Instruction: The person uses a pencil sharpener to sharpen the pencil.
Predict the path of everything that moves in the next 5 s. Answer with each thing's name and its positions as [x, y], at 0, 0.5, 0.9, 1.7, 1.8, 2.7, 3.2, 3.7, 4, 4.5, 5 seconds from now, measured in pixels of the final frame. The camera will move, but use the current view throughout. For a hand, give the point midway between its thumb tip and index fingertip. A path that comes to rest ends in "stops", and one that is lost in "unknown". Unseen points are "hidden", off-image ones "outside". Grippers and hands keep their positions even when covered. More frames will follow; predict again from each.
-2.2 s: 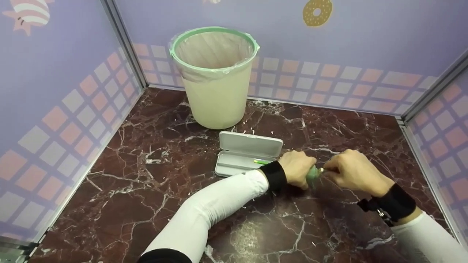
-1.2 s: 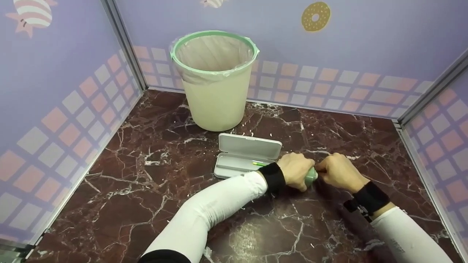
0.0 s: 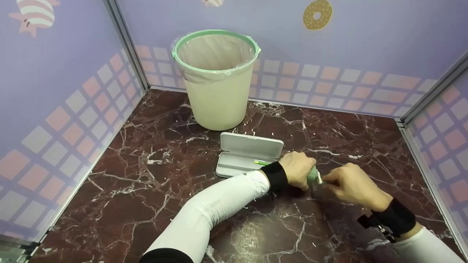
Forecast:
green hand-crank pencil sharpener: [312, 175] [312, 174] [312, 175] [311, 175] [311, 175] [304, 174] [300, 172] [297, 172] stops
green pencil: [264, 163] [264, 163] [264, 163] [264, 163] [264, 163] [279, 166] [287, 168] stops
left hand: [304, 175] [304, 176] [304, 175] [304, 174] [304, 173] [284, 163] [281, 166] [280, 165] [279, 166] stops
right hand: [320, 183] [320, 164] [318, 176] [317, 183] [317, 183] [307, 171] [290, 169] stops

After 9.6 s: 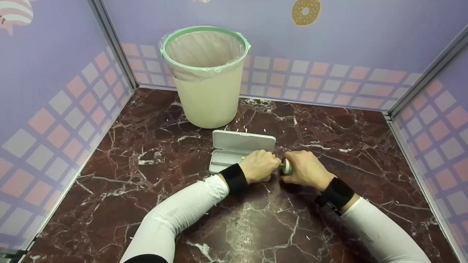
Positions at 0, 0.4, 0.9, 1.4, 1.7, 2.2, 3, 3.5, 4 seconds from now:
green pencil: [282, 164] [282, 165] [275, 163] [267, 160] [264, 156] [261, 151] [252, 153] [252, 156] [254, 158]
left hand: [267, 165] [268, 164] [262, 161] [253, 159] [250, 157] [252, 153] [246, 153] [245, 156] [246, 157]

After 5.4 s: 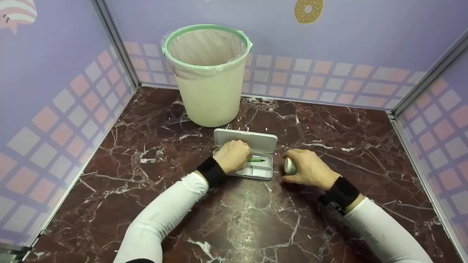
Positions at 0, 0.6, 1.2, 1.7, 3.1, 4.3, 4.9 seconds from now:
green hand-crank pencil sharpener: [291, 167] [295, 166] [297, 161] [300, 149] [285, 137] [279, 137] [274, 135]
green pencil: [252, 160] [239, 161] [224, 163] stops
left hand: [245, 155] [260, 155] [260, 158] [268, 148] [279, 134] [276, 134] [278, 128]
right hand: [281, 166] [285, 163] [289, 154] [288, 144] [279, 132] [284, 130] [282, 138]

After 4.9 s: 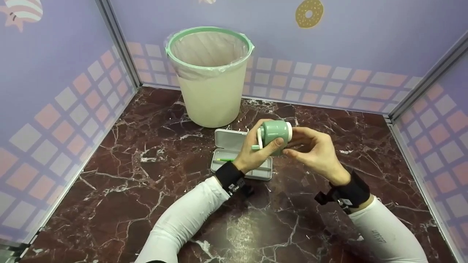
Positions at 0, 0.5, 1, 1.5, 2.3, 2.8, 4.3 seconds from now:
green hand-crank pencil sharpener: [275, 136] [276, 136] [276, 138] [275, 137] [269, 134] [264, 132] [269, 142]
clear plastic shavings drawer: [286, 148] [285, 149] [284, 151] [285, 151] [286, 147] [291, 144] [274, 62]
left hand: [279, 129] [276, 130] [278, 132] [278, 131] [272, 127] [268, 125] [271, 137]
right hand: [283, 139] [277, 145] [276, 146] [278, 146] [286, 144] [295, 141] [276, 62]

